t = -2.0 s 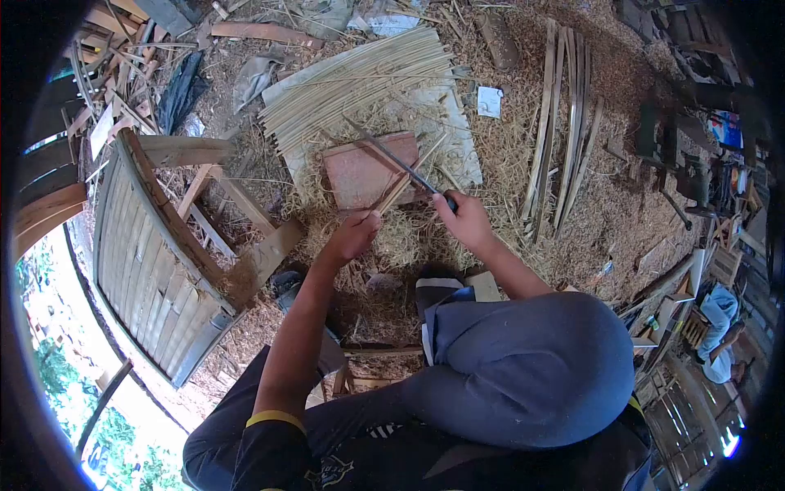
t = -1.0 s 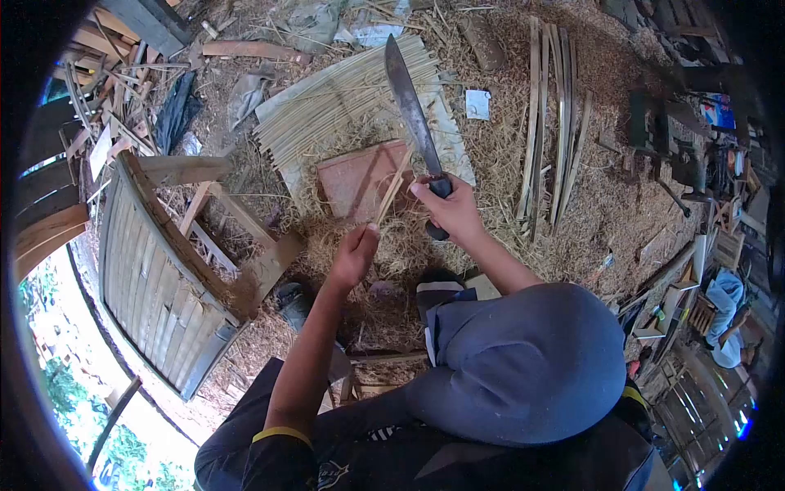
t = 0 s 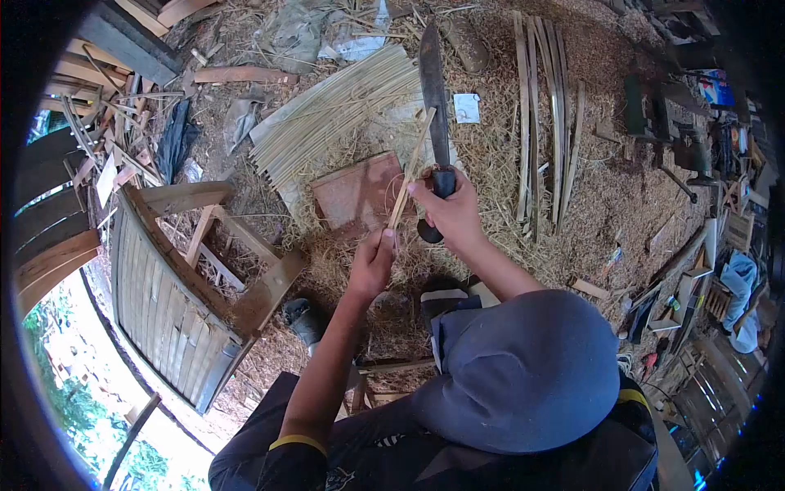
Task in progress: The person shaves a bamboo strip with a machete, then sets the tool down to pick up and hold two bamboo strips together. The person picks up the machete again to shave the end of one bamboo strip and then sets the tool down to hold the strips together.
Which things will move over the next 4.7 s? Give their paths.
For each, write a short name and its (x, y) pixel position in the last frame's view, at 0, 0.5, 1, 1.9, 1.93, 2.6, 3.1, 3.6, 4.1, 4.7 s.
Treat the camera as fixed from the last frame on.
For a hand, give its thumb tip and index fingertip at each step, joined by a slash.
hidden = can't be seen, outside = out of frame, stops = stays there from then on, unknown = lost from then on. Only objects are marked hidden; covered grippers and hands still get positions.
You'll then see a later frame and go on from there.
machete with black handle: (437, 129) (466, 118) (588, 100) (548, 111) (545, 115) (409, 172) (382, 162) (379, 158) (383, 154) (366, 150)
bamboo strip: (402, 196) (392, 179) (354, 173) (364, 219) (364, 220) (368, 215) (370, 215) (370, 214) (352, 212) (353, 209)
thin bamboo sliver: hidden (413, 205) (452, 156) (428, 135) (428, 136) (442, 139) stops
left hand: (388, 233)/(391, 248) (379, 224)/(381, 225) (339, 226)/(338, 220) (360, 224)/(357, 221) (361, 224)/(358, 221) (369, 219)/(365, 219) (369, 220)/(365, 218) (367, 221)/(363, 220) (352, 217)/(351, 212) (352, 212)/(350, 205)
right hand: (413, 184)/(425, 182) (438, 161)/(450, 162) (549, 108)/(557, 117) (518, 123)/(523, 132) (516, 126)/(521, 135) (429, 196)/(443, 198) (421, 192)/(435, 196) (418, 188)/(432, 194) (423, 188)/(434, 193) (411, 177)/(429, 183)

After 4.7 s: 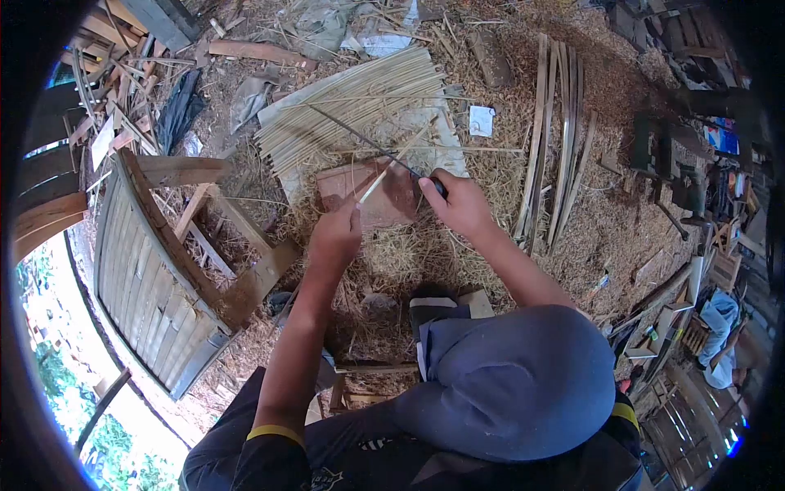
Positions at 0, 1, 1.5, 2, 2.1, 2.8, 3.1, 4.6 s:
machete with black handle: (380, 149) (390, 153) (382, 164) (391, 161) (395, 158) (387, 168) (372, 152) (393, 160)
left hand: (356, 210)/(355, 203) (363, 217)/(360, 214) (361, 215)/(356, 219) (361, 213)/(355, 216) (361, 212)/(356, 214) (360, 212)/(354, 218) stops
right hand: (423, 183)/(439, 190) (431, 187)/(448, 194) (424, 193)/(439, 190) (433, 189)/(449, 193) (434, 189)/(448, 196) (427, 197)/(447, 198) (422, 194)/(440, 192) (431, 203)/(446, 200)

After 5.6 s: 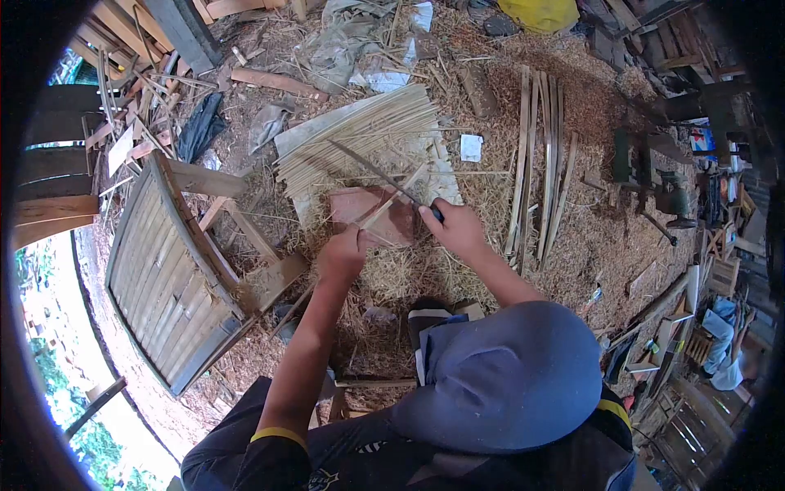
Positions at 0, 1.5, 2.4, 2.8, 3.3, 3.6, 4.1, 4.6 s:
machete with black handle: (388, 179) (380, 174) (399, 184) (383, 185) (399, 189) (442, 168) (538, 210) hidden
bamboo strip: (359, 230) (368, 233) (365, 237) (365, 240) (363, 241) (378, 234) (404, 265) hidden
left hand: (364, 232)/(358, 233) (366, 239)/(362, 240) (365, 243)/(362, 233) (363, 245)/(361, 236) (366, 244)/(362, 243) (380, 238)/(376, 230) (403, 271)/(395, 241) unknown
right hand: (422, 211)/(440, 218) (422, 210)/(436, 215) (431, 214)/(444, 224) (424, 218)/(437, 223) (427, 215)/(440, 229) (440, 213)/(447, 230) (500, 257)/(497, 260) unknown

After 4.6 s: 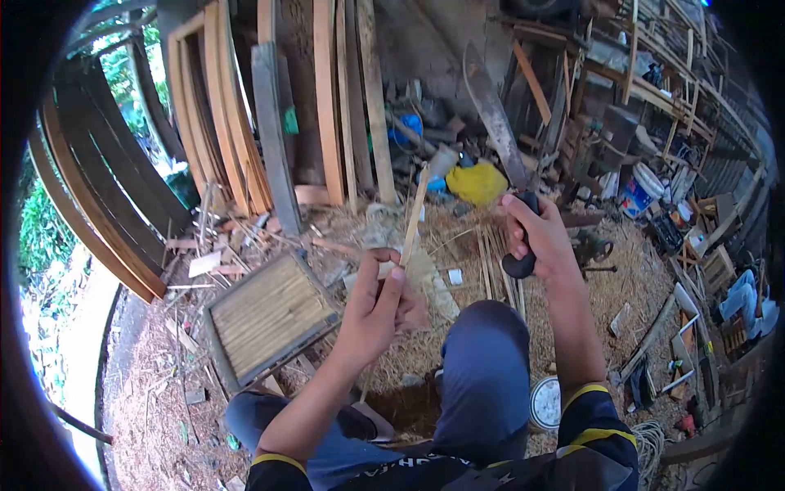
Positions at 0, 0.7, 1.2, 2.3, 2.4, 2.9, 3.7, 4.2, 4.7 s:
machete with black handle: (508, 153) (498, 186) (352, 144) (434, 257) (435, 268) (443, 289) (443, 289) (442, 292) (449, 294)
bamboo strip: (402, 264) (390, 414) (382, 365) (423, 295) (423, 310) hidden hidden hidden hidden
left hand: (400, 268)/(403, 266) (383, 415)/(400, 415) (362, 336)/(381, 340) (435, 262)/(440, 268) (440, 277)/(445, 281) (448, 290)/(452, 295) (447, 295)/(448, 299) (448, 299)/(449, 303) (452, 304)/(453, 307)
right hand: (508, 199)/(503, 207) (474, 349)/(458, 323) (353, 279)/(362, 278) (478, 273)/(486, 266) (480, 281)/(489, 275) (485, 283)/(498, 281) (487, 281)/(496, 281) (491, 280)/(497, 282) (498, 276)/(503, 280)

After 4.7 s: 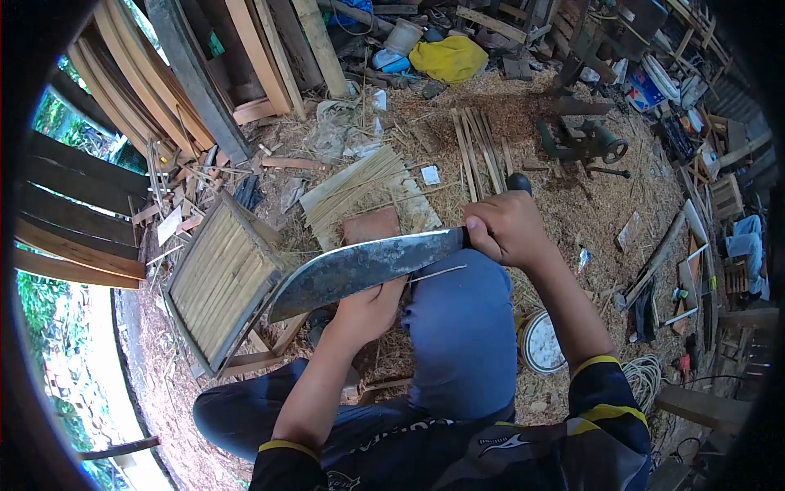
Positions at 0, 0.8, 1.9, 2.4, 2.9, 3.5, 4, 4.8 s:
machete with black handle: (392, 257) (410, 248) (408, 258) (483, 219) (413, 231) (395, 246) stops
bamboo strip: hidden hidden hidden (342, 302) (387, 304) (382, 301) (376, 309) (389, 307)
left hand: (399, 272)/(404, 268) (413, 256)/(420, 255) (414, 272)/(418, 262) (352, 294)/(362, 297) (395, 250)/(407, 255) (390, 254)/(395, 244) (388, 259)/(398, 252) (408, 260)/(413, 252)
right hand: (470, 222)/(480, 224) (486, 225)/(498, 229) (484, 224)/(493, 227) (536, 232)/(540, 240) (490, 222)/(500, 232) (474, 224)/(488, 227) stops

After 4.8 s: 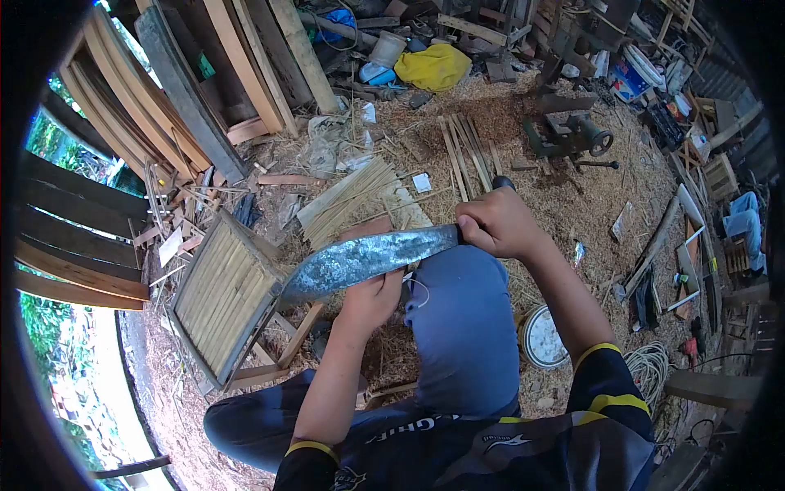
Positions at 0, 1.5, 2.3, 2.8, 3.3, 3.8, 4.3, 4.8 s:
machete with black handle: (390, 250) (388, 249) (407, 258) (445, 242) (442, 198) (402, 247) stops
bamboo strip: (383, 307) hidden hidden hidden (363, 275) (406, 290) (394, 302) (395, 304)
left hand: (398, 261)/(403, 254) (395, 259)/(400, 255) (404, 271)/(410, 262) (377, 291)/(379, 287) (353, 236)/(368, 250) (407, 256)/(410, 237) (400, 255)/(403, 251) (395, 260)/(404, 253)
right hand: (463, 225)/(477, 226) (462, 224)/(476, 228) (481, 221)/(494, 222) (513, 217)/(531, 217) (512, 209)/(517, 221) (475, 220)/(485, 224) (470, 218)/(480, 223) (467, 220)/(478, 223)

